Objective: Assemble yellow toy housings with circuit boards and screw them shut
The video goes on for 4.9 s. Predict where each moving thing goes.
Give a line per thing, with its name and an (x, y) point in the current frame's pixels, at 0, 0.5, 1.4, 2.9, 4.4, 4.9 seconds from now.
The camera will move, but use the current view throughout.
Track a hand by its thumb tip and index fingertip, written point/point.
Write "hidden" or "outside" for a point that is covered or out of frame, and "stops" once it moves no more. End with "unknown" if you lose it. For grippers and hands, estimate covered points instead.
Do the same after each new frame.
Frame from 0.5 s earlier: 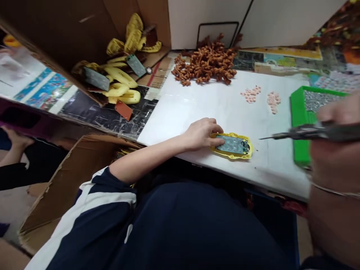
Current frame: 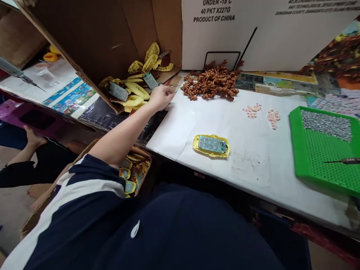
yellow toy housing with circuit board: (211, 146) (211, 146) (211, 146) (222, 147) stops
brown plastic antler piece: hidden (188, 85) (231, 138) (235, 143) (231, 150) (232, 152)
left hand: (176, 97)/(175, 98) (185, 93)/(189, 93) (243, 154)/(237, 147) (220, 151)/(220, 149) stops

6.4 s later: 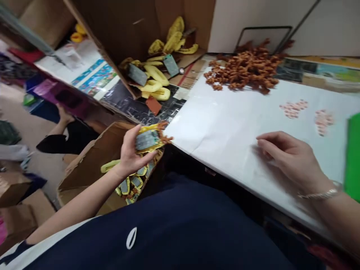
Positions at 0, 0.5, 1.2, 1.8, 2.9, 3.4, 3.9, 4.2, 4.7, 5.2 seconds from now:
yellow toy housing shell: hidden hidden hidden (253, 24) (267, 129) (267, 129) (267, 129) (267, 129) (260, 142) (268, 147)
green and brown circuit board with speaker: hidden hidden hidden (232, 90) (245, 148) (239, 136) (230, 121) (225, 117) (228, 132) (236, 131)
left hand: (155, 150)/(140, 125) (115, 157)/(99, 152) unknown
right hand: (256, 141)/(257, 141) (245, 135)/(251, 139) (246, 140)/(244, 143) (253, 136)/(255, 126) (284, 145)/(280, 140) (244, 149)/(244, 148) (262, 143)/(253, 142) (246, 139)/(239, 138) (258, 147)/(253, 147) (258, 144)/(252, 145)

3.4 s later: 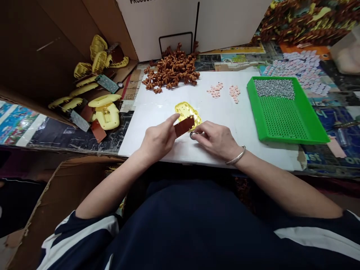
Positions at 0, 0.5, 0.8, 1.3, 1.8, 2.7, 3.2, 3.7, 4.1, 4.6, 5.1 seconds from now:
yellow toy housing shell: (188, 115) (188, 115) (188, 115) (190, 126) (191, 129) (199, 126) (197, 126) stops
green and brown circuit board with speaker: (184, 126) (171, 116) (168, 114) (176, 126) (180, 122) (219, 112) (214, 120) (211, 122) (211, 120) (207, 122) (206, 122)
left hand: (170, 129)/(178, 116) (158, 112)/(158, 103) (157, 110)/(155, 103) (164, 121)/(164, 113) (168, 117)/(168, 107) (202, 131)/(203, 123) (193, 134)/(197, 136) (197, 133)/(196, 137) (198, 138)/(199, 139) (197, 139)/(201, 136) (197, 138)/(201, 135)
right hand: (193, 135)/(194, 133) (200, 125)/(196, 126) (191, 126)/(188, 127) (203, 128)/(202, 129) (200, 126)/(198, 128) (215, 114)/(214, 115) (211, 121)/(211, 122) (207, 124)/(208, 124) (208, 123)/(208, 120) (205, 124)/(204, 123) (202, 125)/(206, 124)

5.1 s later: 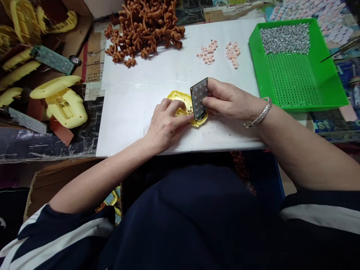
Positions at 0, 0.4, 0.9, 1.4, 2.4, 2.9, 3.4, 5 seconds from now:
yellow toy housing shell: (185, 106) (185, 107) (185, 106) (186, 107) (184, 112) (184, 122) (183, 123) (193, 122)
green and brown circuit board with speaker: (200, 99) (200, 98) (198, 97) (198, 96) (187, 105) (184, 120) (184, 121) (194, 120)
left hand: (190, 122)/(195, 117) (189, 121)/(196, 117) (190, 122)/(196, 118) (191, 122)/(195, 118) (178, 123)/(182, 87) (186, 134)/(163, 88) (186, 137)/(163, 91) (186, 129)/(187, 130)
right hand: (195, 103)/(199, 101) (196, 103)/(201, 101) (199, 103)/(198, 100) (199, 100)/(200, 98) (188, 104)/(182, 101) (182, 112)/(173, 116) (181, 113)/(172, 117) unknown

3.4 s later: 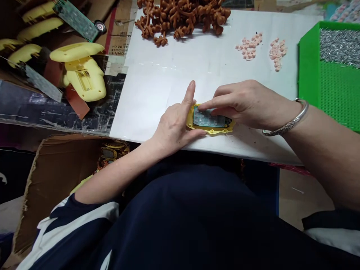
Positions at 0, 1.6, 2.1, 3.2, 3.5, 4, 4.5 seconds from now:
green and brown circuit board with speaker: (210, 118) (214, 119) stops
left hand: (210, 135)/(198, 80) (210, 127)/(211, 128) (211, 125)/(215, 131) (207, 126)/(209, 131) (205, 127)/(212, 130) (206, 125)/(211, 129) (206, 126)/(208, 129)

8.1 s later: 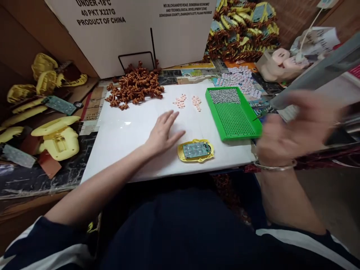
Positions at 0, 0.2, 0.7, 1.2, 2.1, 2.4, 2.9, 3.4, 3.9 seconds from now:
green plastic screw tray: (232, 113) (232, 110) (227, 116) (205, 110) (181, 109) (183, 108) (183, 104) stops
cluster of small pink pieces: (180, 101) (182, 100) (189, 91) (183, 88) stops
left hand: (184, 135)/(179, 114) (193, 121)/(178, 98) (190, 87)/(187, 81) (173, 105)/(171, 111) (150, 115)/(151, 111) (150, 113)/(153, 111) (151, 114)/(154, 113) (152, 109)/(153, 106) (152, 112)/(154, 106)

